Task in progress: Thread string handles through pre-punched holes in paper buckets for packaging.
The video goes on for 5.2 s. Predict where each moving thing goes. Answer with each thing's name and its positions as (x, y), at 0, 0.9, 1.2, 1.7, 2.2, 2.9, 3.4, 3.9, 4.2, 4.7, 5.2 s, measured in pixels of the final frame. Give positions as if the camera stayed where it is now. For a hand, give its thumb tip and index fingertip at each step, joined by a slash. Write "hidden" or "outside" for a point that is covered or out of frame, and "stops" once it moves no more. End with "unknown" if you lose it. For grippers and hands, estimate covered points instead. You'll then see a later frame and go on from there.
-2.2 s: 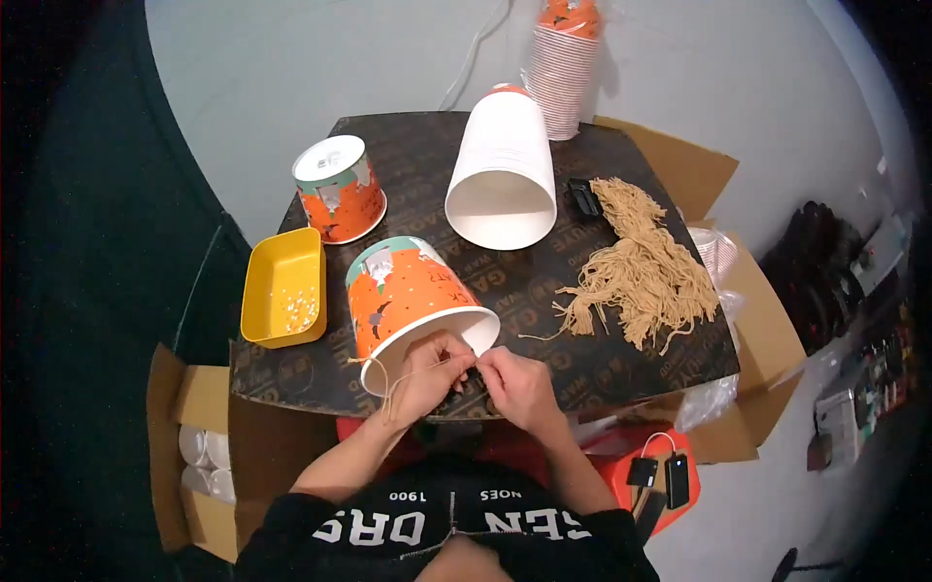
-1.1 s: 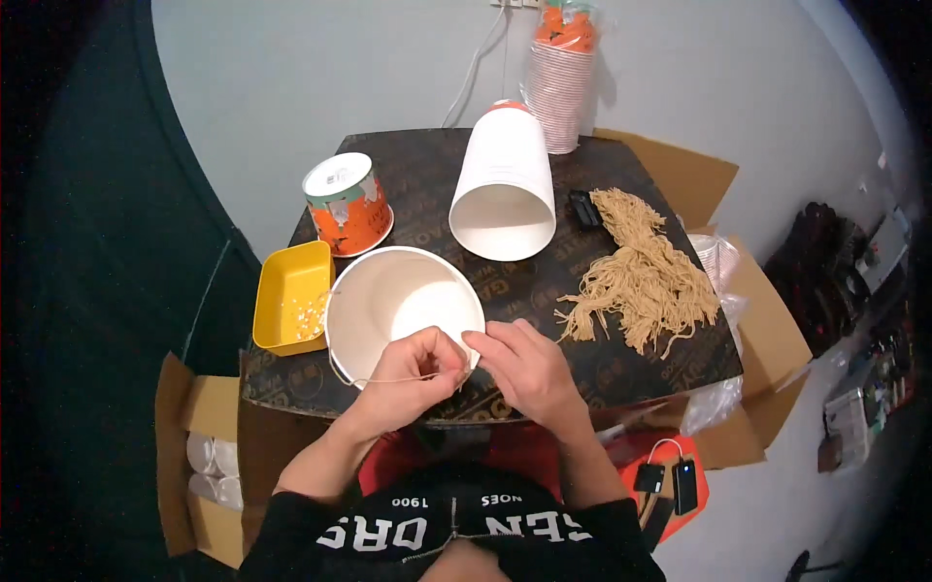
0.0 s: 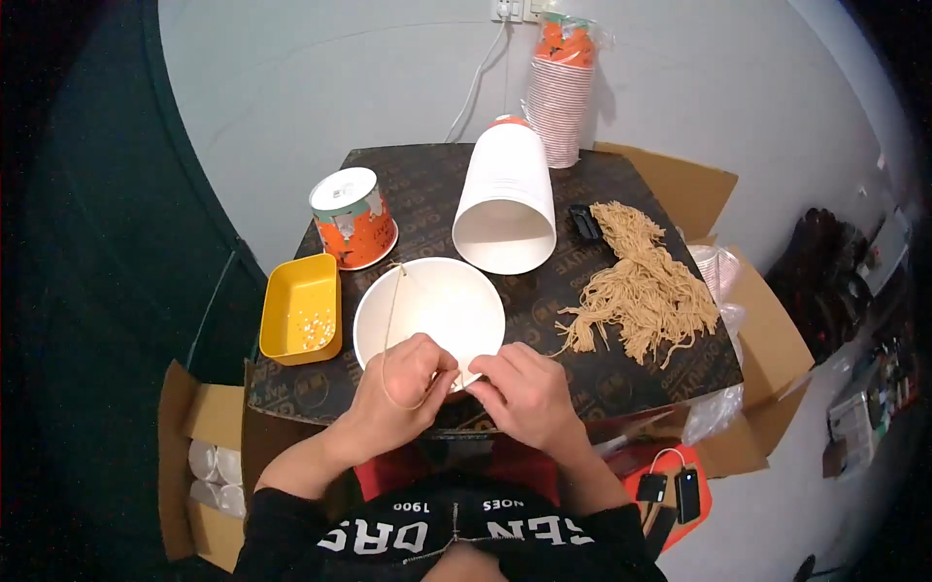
orange printed paper bucket: (428, 323) (442, 317) (448, 315) (455, 319) (448, 322) (442, 321) (439, 318) (436, 316) (451, 313) (465, 317) (463, 320)
tan string handle: (384, 349) (383, 347) (388, 346) (382, 339) (375, 328) (427, 304) (424, 300) (430, 313) (443, 298) (467, 305) (465, 311)
left hand: (450, 375)/(447, 367) (462, 378)/(459, 372) (466, 377)/(466, 371) (460, 376)/(458, 372) (447, 365)/(433, 367) (465, 387)/(463, 383) (463, 378)/(465, 379) (465, 369)/(465, 367) (469, 367)/(477, 354) (467, 366)/(481, 345) (459, 372)/(475, 356)
right hand: (477, 384)/(478, 370) (491, 377)/(494, 366) (486, 375)/(489, 365) (490, 391)/(497, 387) (493, 394)/(497, 390) (484, 389)/(490, 380) (474, 386)/(481, 378) (477, 381)/(483, 373) (488, 384)/(495, 378) (491, 377)/(497, 372) (483, 380)/(489, 370)

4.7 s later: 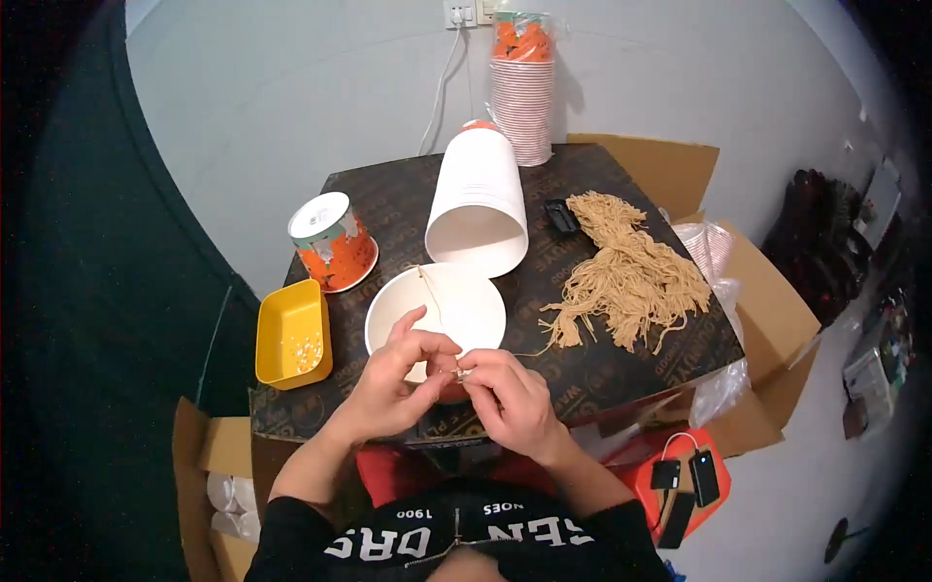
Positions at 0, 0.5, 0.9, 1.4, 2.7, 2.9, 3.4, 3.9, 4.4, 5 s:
orange printed paper bucket: (435, 326) (433, 329) (432, 328) (430, 329) (435, 331) (436, 332) (439, 334) (204, 211) (302, 202) (334, 204)
tan string handle: (438, 314) (438, 320) (447, 324) (444, 328) (470, 324) (479, 322) (394, 236) stops
left hand: (444, 374)/(453, 351) (436, 380)/(446, 363) (436, 389)/(435, 386) (441, 391)/(437, 388) (439, 399)/(436, 401) (429, 406)/(425, 405) (378, 341)/(369, 364) (219, 203)/(214, 211) (340, 208)/(331, 211) (365, 218)/(357, 218)
right hand: (469, 382)/(472, 377) (461, 385)/(464, 376) (466, 374)/(469, 370) (465, 385)/(465, 378) (494, 362)/(497, 363) (505, 357)/(506, 364) (580, 352)/(569, 346) (576, 350)/(565, 354) (573, 359)/(561, 361) (443, 363)/(433, 322)

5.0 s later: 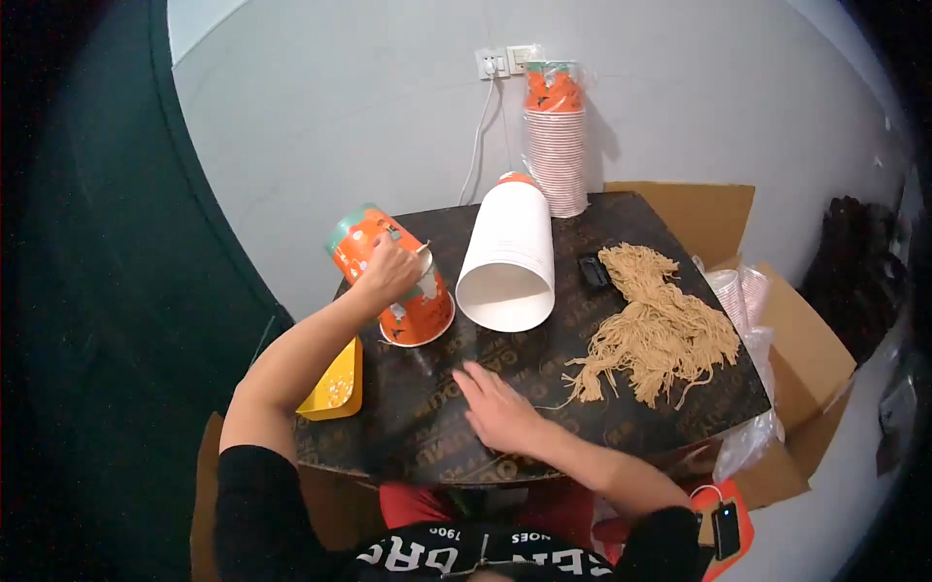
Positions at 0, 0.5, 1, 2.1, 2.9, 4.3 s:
orange printed paper bucket: (376, 253) (377, 249) (380, 274) (375, 282) stops
orange printed paper bucket: (505, 292) (505, 292) (505, 292) (508, 295) (494, 319) (452, 375)
left hand: (405, 268)/(398, 267) (419, 280)/(408, 281) (408, 263)/(401, 242) (466, 311)/(462, 310) (444, 320)/(440, 326) (403, 414)/(390, 356)
right hand: (469, 411)/(462, 371) (422, 344)/(418, 307) (440, 362)/(430, 336) (553, 308)/(563, 307) (546, 318)/(554, 331) (555, 364)/(539, 384)

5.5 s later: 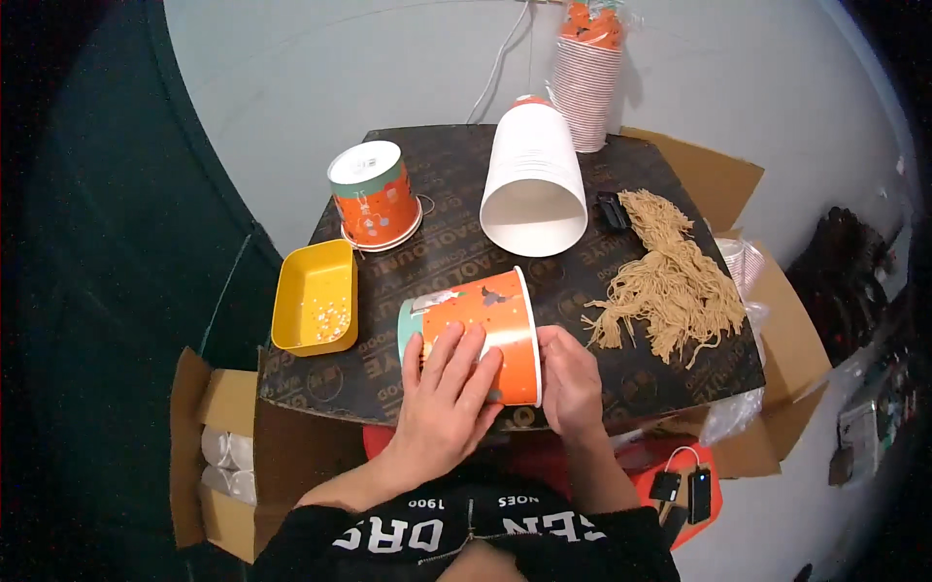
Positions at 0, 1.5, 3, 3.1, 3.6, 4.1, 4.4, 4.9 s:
orange printed paper bucket: (472, 338) (457, 340) (478, 330) (472, 330) (481, 331) (470, 332) (479, 332) (450, 331)
left hand: (491, 408)/(495, 356) (483, 391)/(479, 380) (463, 393)/(457, 382) (460, 393)/(453, 384) (470, 391)/(467, 386) (310, 277)/(304, 277) (303, 270)/(298, 275) (413, 306)/(388, 237)
right hand: (553, 338)/(520, 336) (496, 392)/(499, 381) (473, 401)/(482, 392) (471, 401)/(480, 392) (480, 398)/(490, 396) (516, 378)/(522, 378) (522, 379)/(529, 378) (521, 391)/(520, 382)

